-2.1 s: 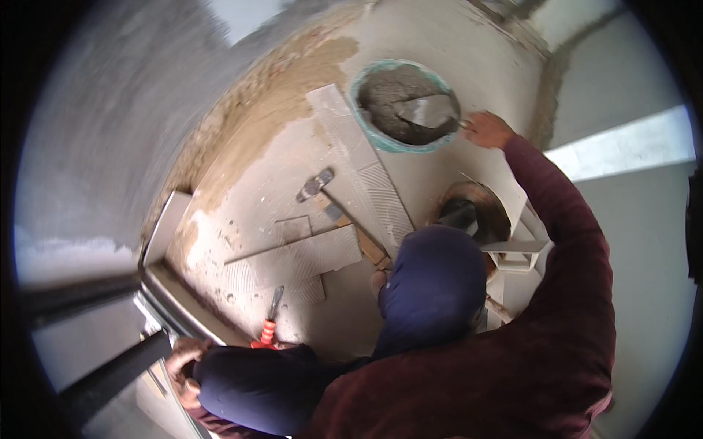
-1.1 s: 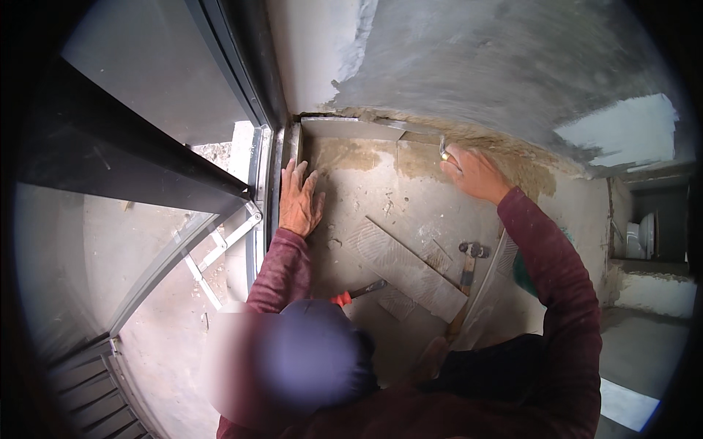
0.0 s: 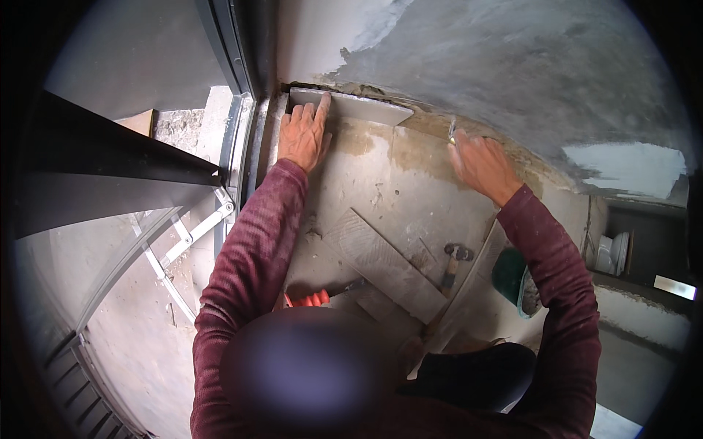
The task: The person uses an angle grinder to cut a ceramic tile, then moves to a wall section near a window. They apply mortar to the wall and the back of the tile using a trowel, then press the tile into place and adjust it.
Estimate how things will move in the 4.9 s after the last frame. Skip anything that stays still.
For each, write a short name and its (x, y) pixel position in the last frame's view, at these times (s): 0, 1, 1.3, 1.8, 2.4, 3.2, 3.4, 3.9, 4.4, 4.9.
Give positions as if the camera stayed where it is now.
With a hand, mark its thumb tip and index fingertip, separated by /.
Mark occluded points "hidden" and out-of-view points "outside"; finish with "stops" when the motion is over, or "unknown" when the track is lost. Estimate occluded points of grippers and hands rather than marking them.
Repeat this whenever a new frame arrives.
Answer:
metal trowel with wooden handle: (435, 119) (435, 120) (437, 120) (431, 118) (433, 114) (554, 200) (575, 288) (533, 294) (529, 301) (522, 308)
left hand: (326, 134)/(327, 91) (324, 135)/(326, 95) (325, 134)/(328, 93) (325, 140)/(327, 97) (322, 141)/(326, 94) (308, 135)/(306, 98) (318, 144)/(317, 115) (395, 413)/(412, 351) (391, 387)/(412, 337) (399, 391)/(413, 351)
right hand: (455, 149)/(465, 142) (450, 152)/(459, 146) (451, 154)/(460, 148) (449, 154)/(457, 148) (451, 149)/(458, 140) (555, 244)/(562, 234) (574, 319)/(581, 312) (541, 309)/(541, 308) (530, 324)/(531, 321) (515, 330)/(520, 323)

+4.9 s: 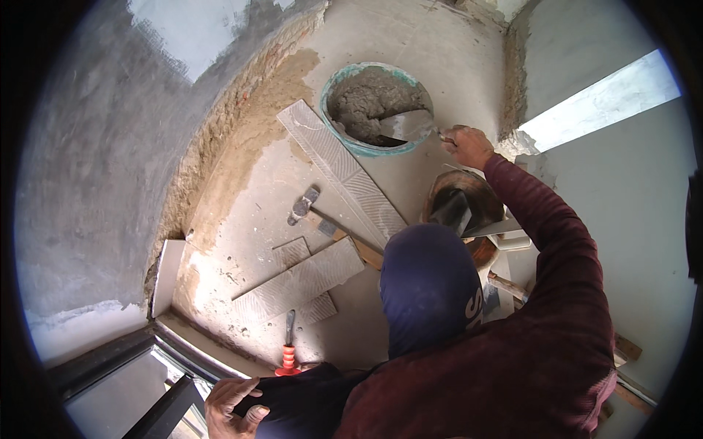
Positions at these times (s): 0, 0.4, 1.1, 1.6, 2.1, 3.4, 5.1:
metal trowel with wooden handle: (421, 127) (419, 119) (171, 224) (161, 239) (156, 231) (159, 235) (166, 229)
left hand: (272, 409)/(257, 379) (278, 414)/(255, 380) (183, 303)/(155, 302) (183, 301)/(158, 300) (183, 299)/(158, 296) stops
right hand: (445, 146)/(442, 133) (441, 146)/(444, 140) (196, 217)/(200, 205) (179, 233)/(178, 220) (171, 224)/(172, 211) (177, 230)/(177, 218) (183, 229)/(174, 216)

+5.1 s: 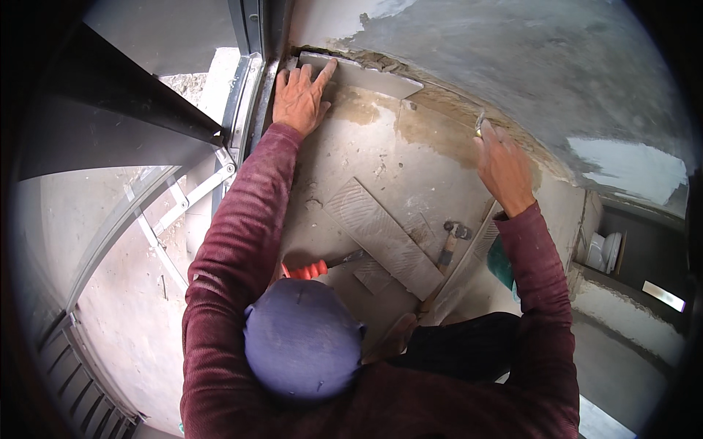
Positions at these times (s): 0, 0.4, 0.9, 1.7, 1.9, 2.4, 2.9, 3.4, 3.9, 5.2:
metal trowel with wooden handle: (466, 108) (435, 80) (418, 112) (411, 108) (427, 111) (461, 134) (412, 108) (455, 132) (400, 132) (415, 131)
left hand: (324, 101)/(337, 59) (322, 100)/(337, 57) (318, 98)/(337, 57) (306, 93)/(335, 58) (309, 96)/(334, 58) (310, 97)/(335, 58) (307, 96)/(334, 58) (307, 96)/(333, 58) (304, 85)/(334, 59) (305, 88)/(329, 61)
right hand: (477, 139)/(484, 123) (456, 112)/(462, 111) (442, 137)/(437, 151) (440, 116)/(431, 135) (456, 116)/(446, 136) (489, 147)/(476, 163) (437, 115)/(436, 132) (483, 140)/(476, 157) (399, 158)/(383, 165) (422, 150)/(408, 167)

